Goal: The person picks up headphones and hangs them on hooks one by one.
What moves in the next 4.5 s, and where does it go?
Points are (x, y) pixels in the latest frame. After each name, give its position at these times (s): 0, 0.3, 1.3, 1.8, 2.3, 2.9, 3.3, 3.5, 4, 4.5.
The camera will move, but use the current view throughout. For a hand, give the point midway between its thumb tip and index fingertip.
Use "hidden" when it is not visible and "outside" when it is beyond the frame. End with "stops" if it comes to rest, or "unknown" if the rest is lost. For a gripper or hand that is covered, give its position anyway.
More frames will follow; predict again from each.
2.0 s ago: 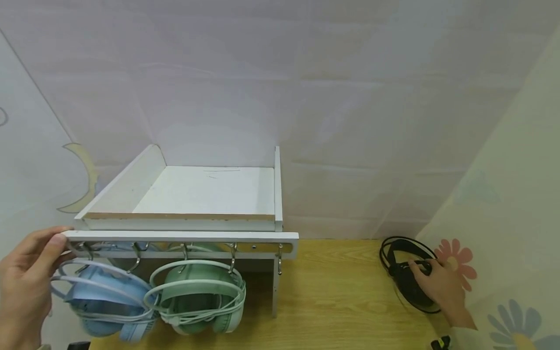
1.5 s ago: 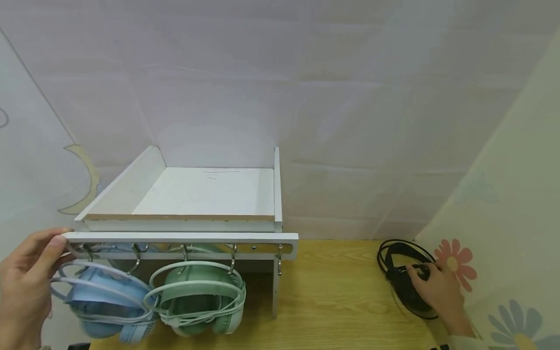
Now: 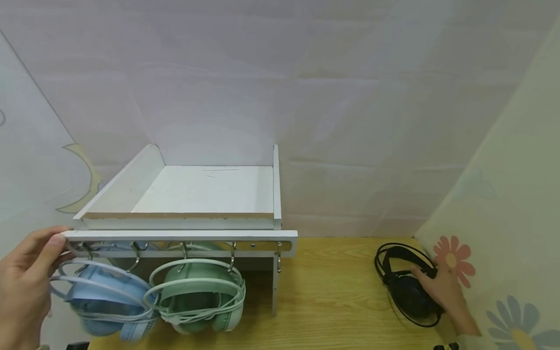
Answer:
black headphones: (409, 285) (410, 285) (413, 286) (415, 288) (418, 289) (417, 289) (417, 290) stops

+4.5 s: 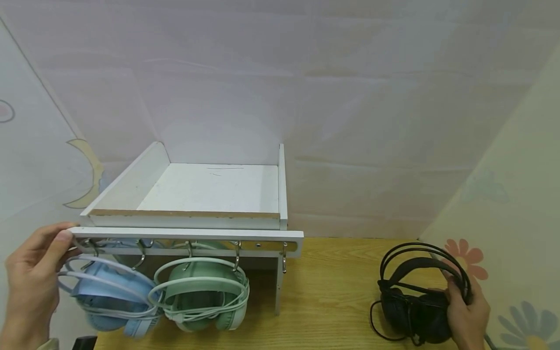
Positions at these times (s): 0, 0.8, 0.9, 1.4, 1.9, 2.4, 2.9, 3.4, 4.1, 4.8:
black headphones: (422, 297) (426, 300) (424, 301) (419, 305) (412, 308) (400, 310) (389, 311) (379, 310) (366, 311) (352, 312)
right hand: (457, 270) (467, 292) (466, 293) (465, 298) (457, 295) (447, 297) (436, 299) (426, 300) (411, 297) (396, 298)

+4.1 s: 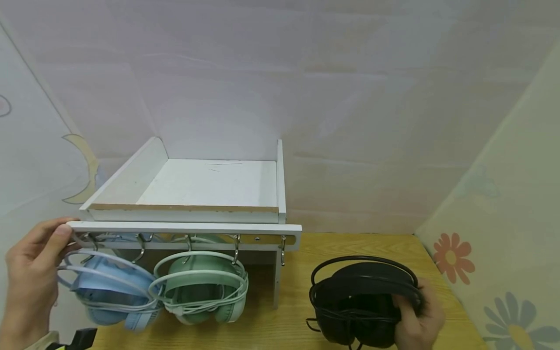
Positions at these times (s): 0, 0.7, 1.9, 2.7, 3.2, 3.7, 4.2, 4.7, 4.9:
black headphones: (362, 302) (349, 304) (329, 306) (318, 305) (314, 303) (309, 304) (305, 305) (302, 306) (299, 306)
right hand: (406, 289) (391, 290) (371, 291) (361, 288) (355, 287) (350, 287) (345, 289) (340, 289) (337, 288)

